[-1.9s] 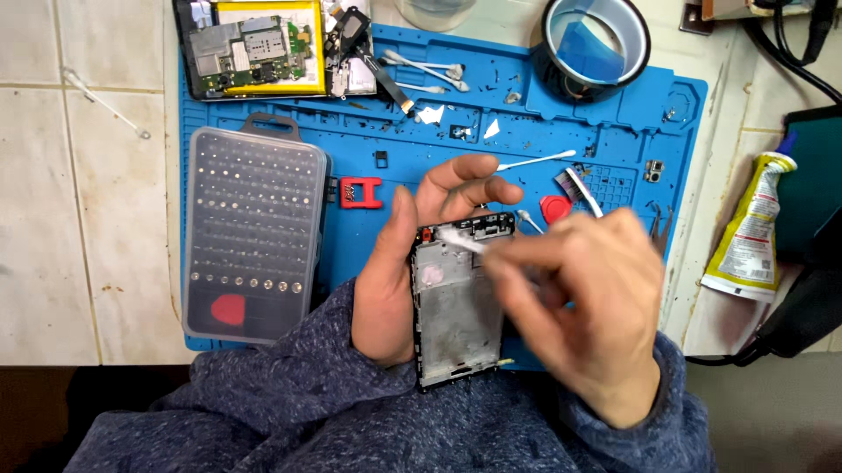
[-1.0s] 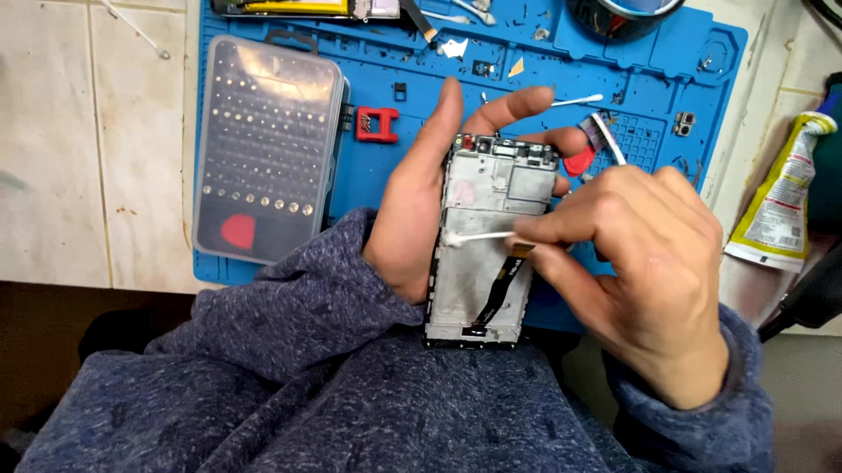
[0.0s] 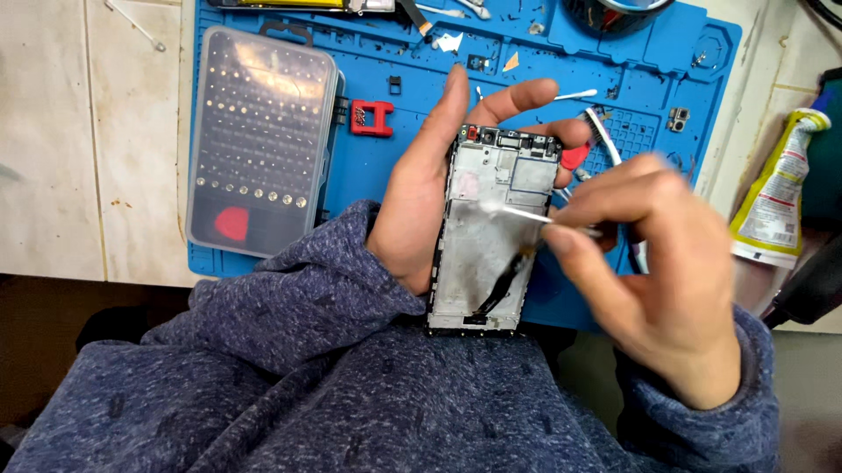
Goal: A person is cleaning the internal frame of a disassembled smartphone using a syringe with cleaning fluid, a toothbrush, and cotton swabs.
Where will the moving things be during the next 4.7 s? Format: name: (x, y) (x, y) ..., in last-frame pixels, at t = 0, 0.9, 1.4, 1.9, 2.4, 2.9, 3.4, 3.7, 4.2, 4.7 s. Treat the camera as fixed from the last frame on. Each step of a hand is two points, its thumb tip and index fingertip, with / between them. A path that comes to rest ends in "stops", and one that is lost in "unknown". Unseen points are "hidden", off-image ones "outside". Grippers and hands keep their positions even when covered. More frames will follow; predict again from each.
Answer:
smartphone internal frame: (492, 230) (473, 237) (479, 228) (475, 218) (477, 219) (470, 212) (470, 210) (469, 201) (463, 197) (462, 193)
white cotton swab: (539, 218) (490, 181) (605, 193) (564, 280) (534, 263) (525, 252) (558, 289) (522, 302) (500, 294) (484, 320)
left hand: (458, 78)/(552, 89) (453, 77)/(545, 87) (423, 75)/(531, 78) (412, 71)/(521, 72) (418, 68)/(525, 74) (404, 69)/(510, 66) (403, 68)/(506, 67) (389, 68)/(490, 57) (370, 66)/(472, 52) (364, 68)/(467, 46)
right hand: (553, 229)/(573, 219) (466, 232)/(477, 217) (621, 201)/(595, 193) (538, 292)/(551, 277) (537, 273)/(555, 271) (533, 268)/(543, 268) (536, 297)/(547, 291) (515, 307)/(524, 297) (506, 299)/(515, 299) (485, 320)/(509, 335)

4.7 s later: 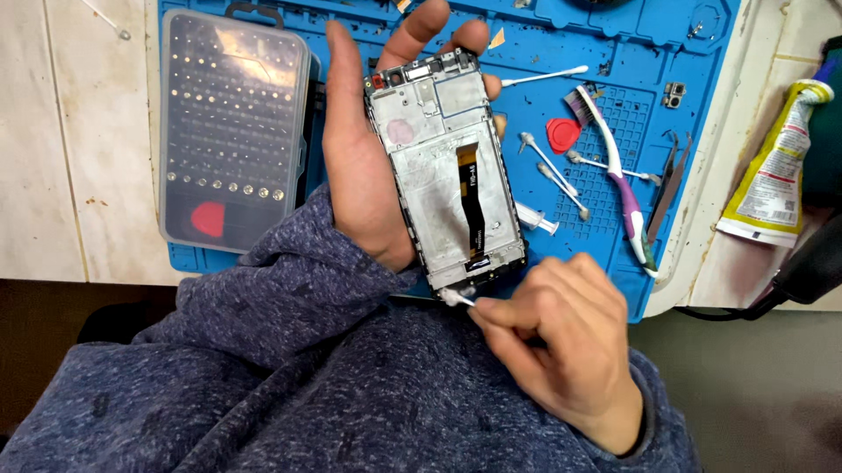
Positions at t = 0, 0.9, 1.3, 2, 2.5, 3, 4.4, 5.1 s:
smartphone internal frame: (445, 173) (448, 173) (449, 172) (449, 172) (457, 177) (473, 215) (477, 201) (481, 200)
white cotton swab: (472, 305) (514, 291) (539, 278) (552, 282) (560, 276) (579, 264) (571, 211) (576, 223)
left hand: (333, 41)/(444, 12) (330, 38)/(449, 10) (334, 38)/(454, 6) (336, 36)/(455, 6) (347, 40)/(473, 11) (414, 39)/(544, 50) (404, 41)/(524, 48) (403, 45)/(518, 48)
right hand: (474, 305)/(498, 320) (516, 294)/(533, 300) (539, 285)/(553, 278) (555, 285)/(557, 281) (547, 272)/(566, 273) (562, 265)/(565, 256) (546, 196)/(552, 186) (547, 206)/(557, 214)

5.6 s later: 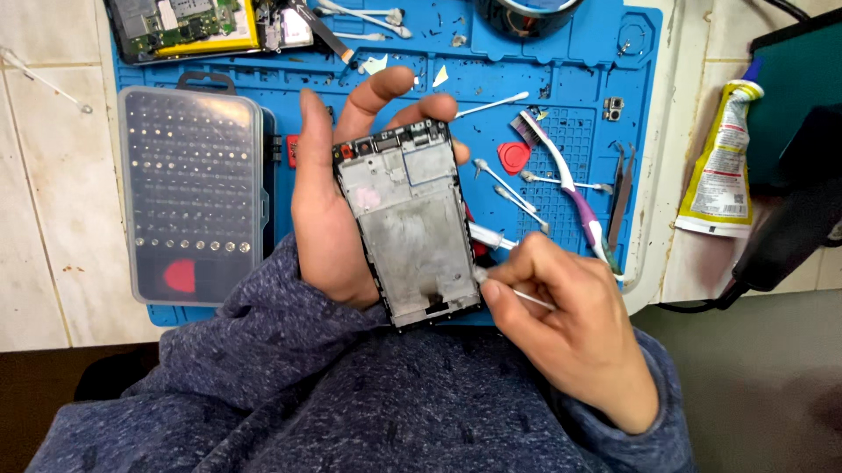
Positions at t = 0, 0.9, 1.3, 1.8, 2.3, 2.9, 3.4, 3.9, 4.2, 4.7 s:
smartphone internal frame: (412, 226) (429, 196) (392, 177) (386, 175) (386, 173) (382, 171) (379, 170) (372, 168) stops
white cotton swab: (524, 294) (565, 254) (522, 289) (522, 283) (526, 272) (521, 272) (513, 277) (508, 265) (487, 253) (503, 269)
left hand: (308, 106)/(407, 81) (327, 104)/(415, 50) (279, 124)/(349, 32) (271, 130)/(334, 38) (274, 126)/(332, 38) (276, 130)/(327, 40) (273, 130)/(324, 43) (262, 127)/(313, 39) (265, 130)/(313, 42) (260, 145)/(305, 50)
right hand: (489, 285)/(512, 303) (537, 235)/(550, 231) (489, 274)/(500, 272) (484, 265)/(504, 268) (509, 261)/(508, 264) (488, 252)/(507, 253) (483, 258)/(498, 259) (493, 258)/(497, 256) (498, 255)/(487, 268) (487, 270)/(502, 258)

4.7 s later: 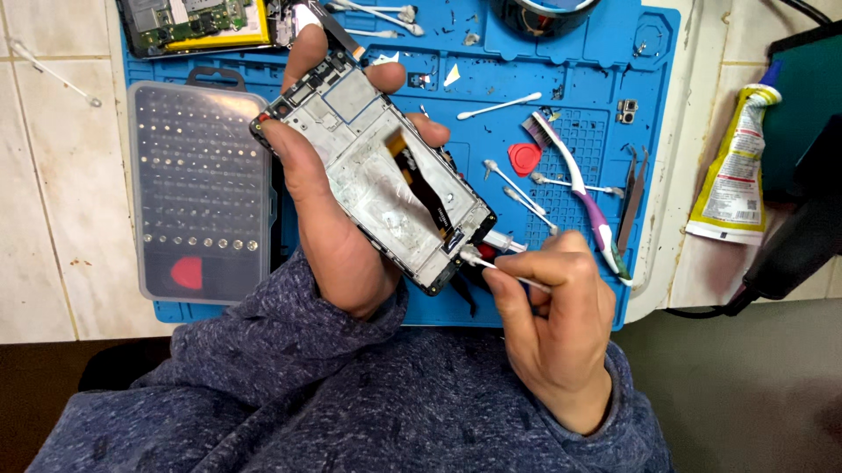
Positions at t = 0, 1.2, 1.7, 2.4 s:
white cotton swab: (510, 275) (508, 268) (518, 265) (513, 249)
left hand: (270, 149)/(316, 52) (265, 144)/(311, 44) (265, 150)/(313, 54) (269, 141)/(340, 34)
right hand: (494, 275)/(509, 264) (517, 277)/(507, 264) (510, 261)/(512, 264) (523, 250)/(513, 265)

